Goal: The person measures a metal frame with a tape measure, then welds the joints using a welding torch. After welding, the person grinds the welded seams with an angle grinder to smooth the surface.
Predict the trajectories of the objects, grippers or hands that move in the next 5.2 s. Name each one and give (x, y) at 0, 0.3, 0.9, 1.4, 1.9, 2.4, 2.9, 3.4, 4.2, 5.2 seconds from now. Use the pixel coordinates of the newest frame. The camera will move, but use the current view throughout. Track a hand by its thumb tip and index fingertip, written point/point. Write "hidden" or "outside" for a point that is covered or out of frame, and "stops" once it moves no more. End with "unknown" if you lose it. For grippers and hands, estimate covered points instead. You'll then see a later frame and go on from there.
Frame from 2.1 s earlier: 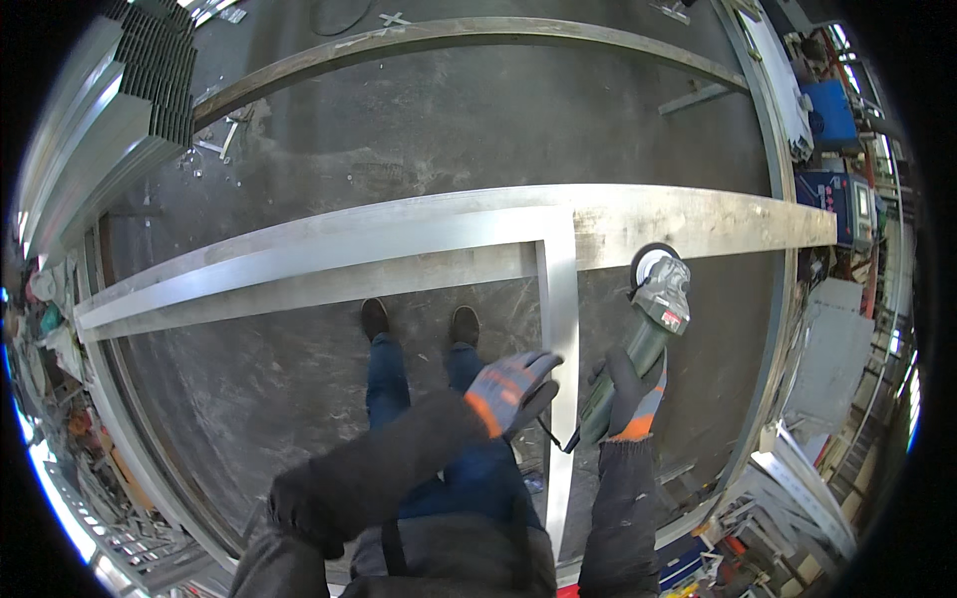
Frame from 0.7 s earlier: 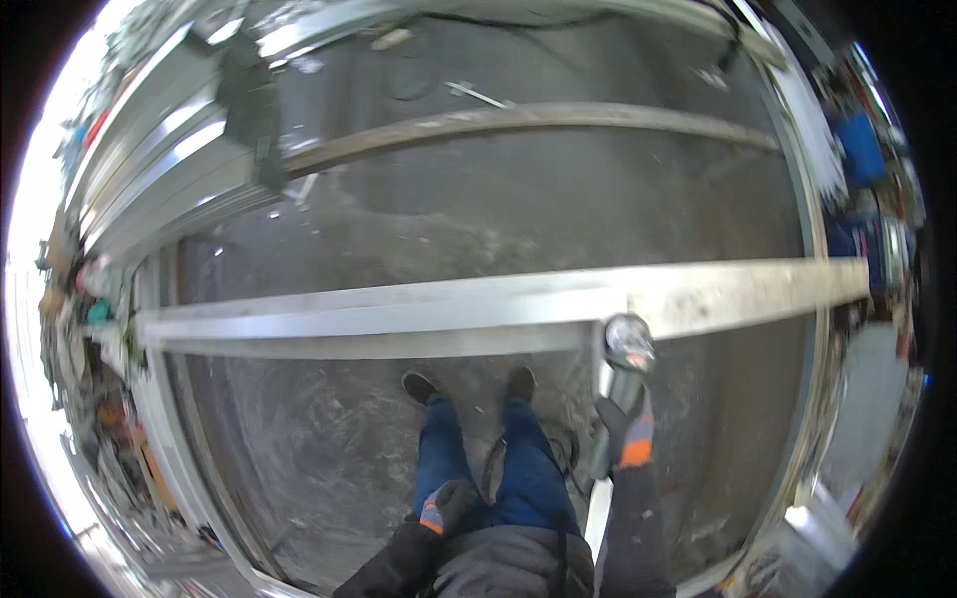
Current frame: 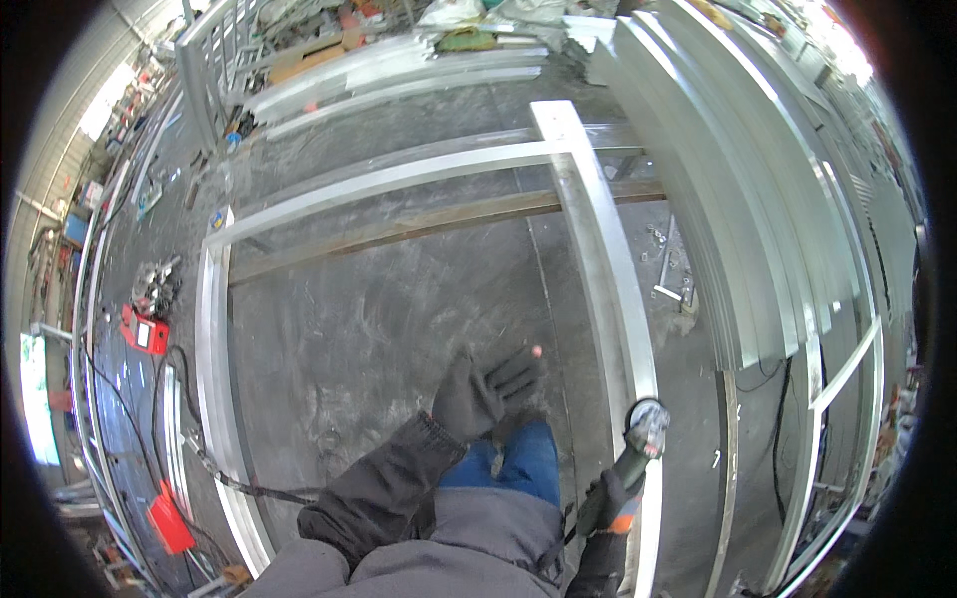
green and silver angle grinder: (634, 457) (629, 290) (615, 182) (612, 186) (611, 185) (614, 186) (618, 178) stops
left hand: (467, 346)/(520, 346) (504, 238)/(534, 249) (628, 181)/(622, 188) (627, 184)/(621, 193) (625, 185)/(621, 191) (628, 187)/(625, 195) (630, 183)/(626, 191) stops
right hand: (609, 473)/(625, 466) (612, 310)/(624, 306) (615, 200)/(622, 192) (612, 203)/(619, 193) (611, 201)/(618, 189) (612, 201)/(619, 189) (614, 192)/(621, 183) (615, 193)/(619, 181) (617, 191)/(627, 178) (615, 184)/(621, 177)

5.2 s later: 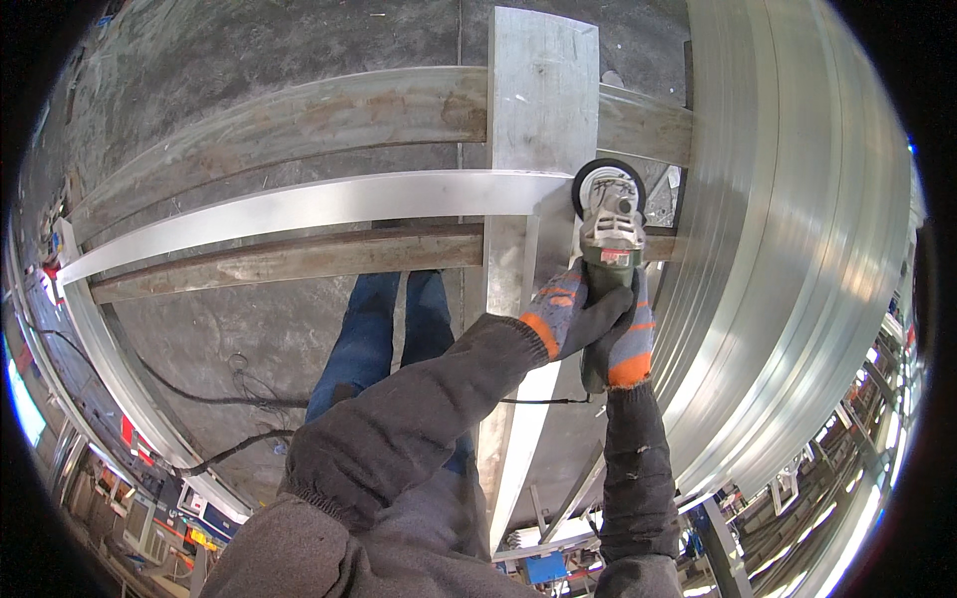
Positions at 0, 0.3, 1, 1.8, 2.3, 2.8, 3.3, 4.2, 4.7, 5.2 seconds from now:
green and silver angle grinder: (610, 257) (613, 271) (578, 271) (564, 282) (571, 279) (580, 268) (582, 261) (144, 251) (64, 245) (74, 246)
left hand: (622, 303)/(613, 281) (621, 321)/(608, 296) (590, 326)/(570, 310) (571, 346)/(563, 337) (572, 320)/(554, 310) (578, 287)/(557, 284) (591, 300)/(565, 278) (139, 267)/(152, 245) (55, 254)/(64, 243) (64, 249)/(69, 239)
right hand: (591, 295)/(613, 259) (586, 314)/(607, 279) (552, 323)/(567, 289) (536, 329)/(537, 302) (551, 312)/(558, 294) (551, 289)/(574, 279) (554, 292)/(578, 273) (145, 258)/(156, 250) (71, 248)/(71, 236) (75, 255)/(78, 238)

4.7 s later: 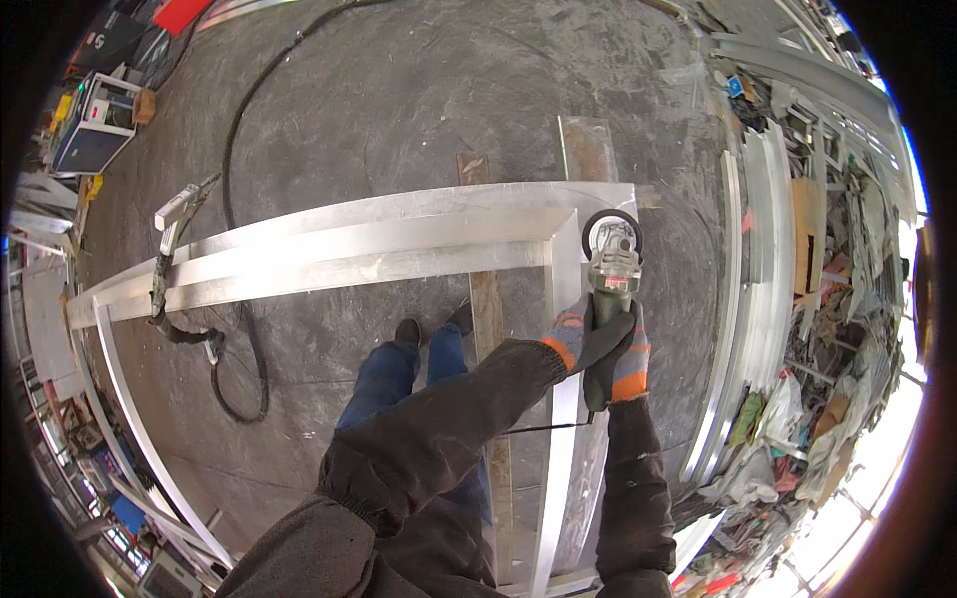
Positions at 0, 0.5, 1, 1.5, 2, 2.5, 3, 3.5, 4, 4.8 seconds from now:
green and silver angle grinder: (613, 290) (595, 294) (599, 293) (607, 285) (603, 287) (605, 289) (610, 280) (589, 315) (550, 325) (559, 312)
left hand: (627, 324)/(616, 304) (614, 327)/(613, 313) (613, 326)/(611, 311) (618, 316)/(617, 303) (620, 314)/(620, 302) (618, 313)/(621, 305) (621, 314)/(615, 298) (606, 339)/(606, 329) (568, 353)/(562, 342) (578, 339)/(569, 326)
right hand: (603, 320)/(610, 299) (589, 327)/(598, 306) (607, 328)/(603, 309) (619, 307)/(605, 299) (608, 309)/(606, 295) (602, 314)/(601, 297) (616, 305)/(610, 293) (585, 342)/(591, 325) (547, 361)/(550, 343) (546, 341)/(546, 328)

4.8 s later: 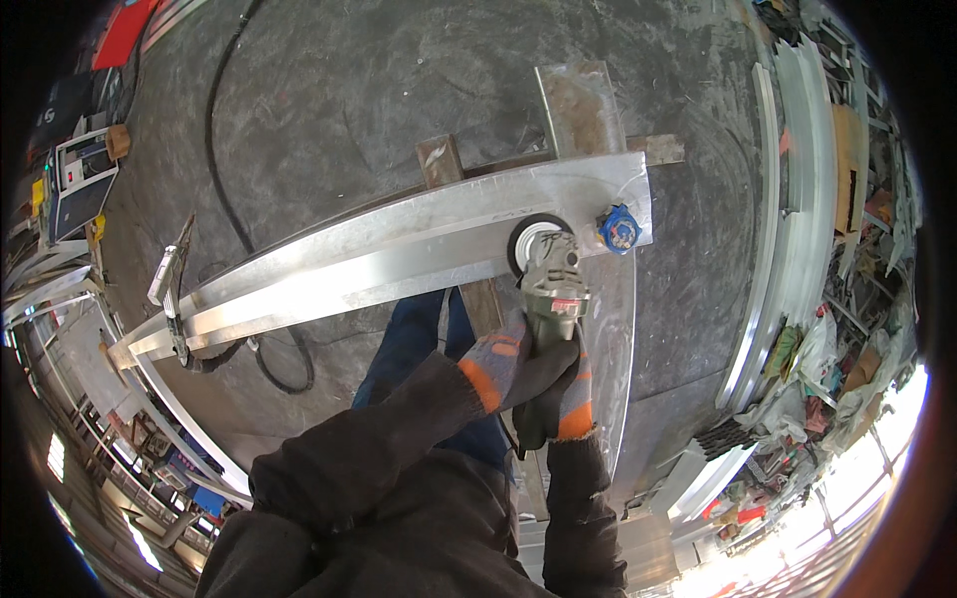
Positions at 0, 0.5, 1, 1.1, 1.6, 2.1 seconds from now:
green and silver angle grinder: (552, 308) (585, 307) (574, 294) stops
left hand: (566, 352)/(560, 329) (579, 342)/(576, 314) (569, 327)/(574, 301) stops
right hand: (539, 338)/(543, 317) (552, 330)/(579, 322) (535, 325)/(571, 310) stops

